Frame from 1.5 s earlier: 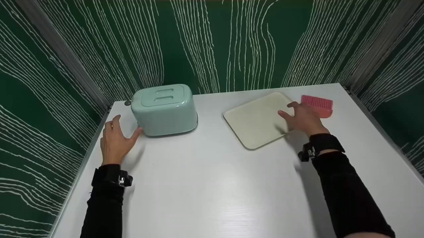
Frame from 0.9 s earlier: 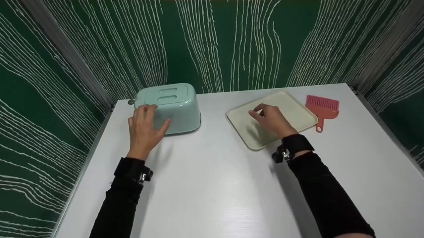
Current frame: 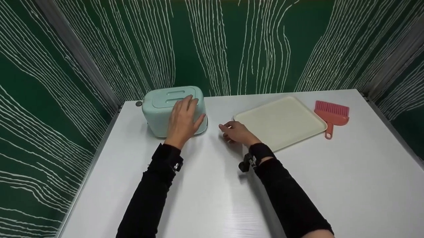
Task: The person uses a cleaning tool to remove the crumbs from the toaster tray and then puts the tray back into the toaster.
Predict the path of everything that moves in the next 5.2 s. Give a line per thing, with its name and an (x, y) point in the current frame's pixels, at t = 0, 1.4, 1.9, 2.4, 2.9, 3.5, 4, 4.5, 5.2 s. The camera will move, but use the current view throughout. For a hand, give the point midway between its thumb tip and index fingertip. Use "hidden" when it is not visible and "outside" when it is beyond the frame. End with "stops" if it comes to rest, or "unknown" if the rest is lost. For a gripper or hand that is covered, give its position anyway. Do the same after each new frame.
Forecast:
right hand: (229, 127) (213, 120) (214, 120) (215, 118) (214, 120) (214, 122) (216, 123) (216, 123) (221, 123)

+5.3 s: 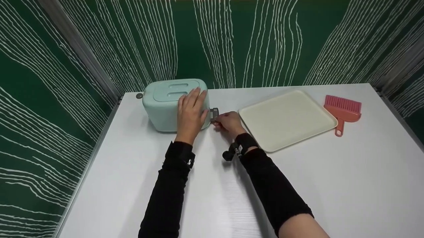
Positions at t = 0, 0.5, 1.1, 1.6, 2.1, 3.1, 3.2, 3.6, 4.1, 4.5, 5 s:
gray metal crumb tray: (214, 114) (216, 114) (216, 114) (217, 114) (218, 113) (222, 113) (222, 113) (224, 112) (226, 112) stops
right hand: (224, 117) (227, 116) (225, 116) (227, 116) (229, 116) (238, 113) (239, 112) (243, 111) (244, 111) (246, 111) (250, 111)

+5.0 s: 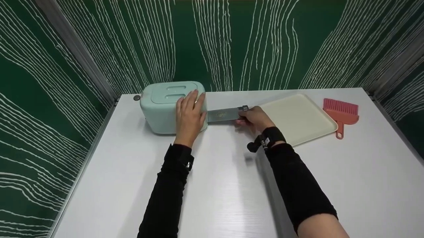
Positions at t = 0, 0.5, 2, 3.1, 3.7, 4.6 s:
gray metal crumb tray: (227, 114) (231, 112) (246, 106) (255, 107) (260, 106) (260, 110)
left hand: (214, 101) (214, 101) (213, 100) (231, 104) (255, 119) (277, 123)
right hand: (247, 114) (253, 112) (269, 109) (276, 111) (281, 112) (282, 117)

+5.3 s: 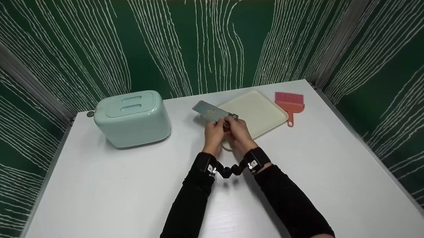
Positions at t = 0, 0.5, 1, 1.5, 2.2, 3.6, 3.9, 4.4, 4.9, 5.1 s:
gray metal crumb tray: (214, 112) (213, 114) (212, 112) (215, 114) (216, 117) (214, 122) stops
left hand: (232, 119) (228, 120) (227, 117) (225, 117) (224, 121) (220, 126) stops
right hand: (233, 119) (234, 118) (232, 119) (232, 123) (238, 125) (293, 114) (295, 115) (298, 114) (303, 117) (306, 118)

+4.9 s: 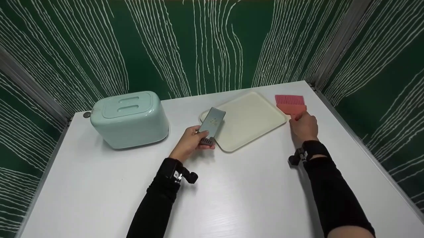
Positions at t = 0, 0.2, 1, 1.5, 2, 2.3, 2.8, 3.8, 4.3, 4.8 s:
gray metal crumb tray: (212, 125) (212, 125) (214, 125) (216, 125) (218, 125) (220, 124) (217, 135) (216, 136) (217, 137) (217, 133)
pink hand brush: (291, 106) (293, 107) (298, 112) (301, 109) (282, 101) (263, 105) (237, 116) (233, 119) (233, 119) (236, 117)
left hand: (217, 129) (218, 129) (219, 130) (220, 131) (223, 130) (226, 130) (230, 128) (229, 124) stops
right hand: (302, 118) (306, 119) (311, 122) (312, 120) (299, 114) (283, 117) (261, 128) stops

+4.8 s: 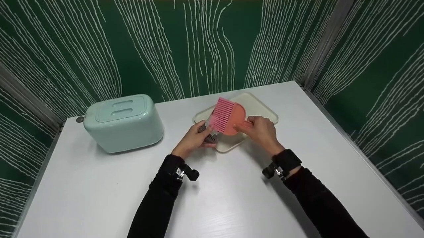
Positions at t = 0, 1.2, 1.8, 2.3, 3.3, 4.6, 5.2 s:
gray metal crumb tray: (211, 134) (212, 123) (216, 122) (219, 124) (212, 135) (219, 125) (217, 120)
pink hand brush: (229, 118) (236, 114) (243, 113) (248, 112) (230, 117) (251, 112) (250, 123)
left hand: (223, 124) (222, 126) (224, 129) (224, 132) (224, 131) (224, 133) (221, 130)
right hand: (251, 127) (254, 124) (261, 123) (267, 123) (254, 130) (270, 123) (273, 132)

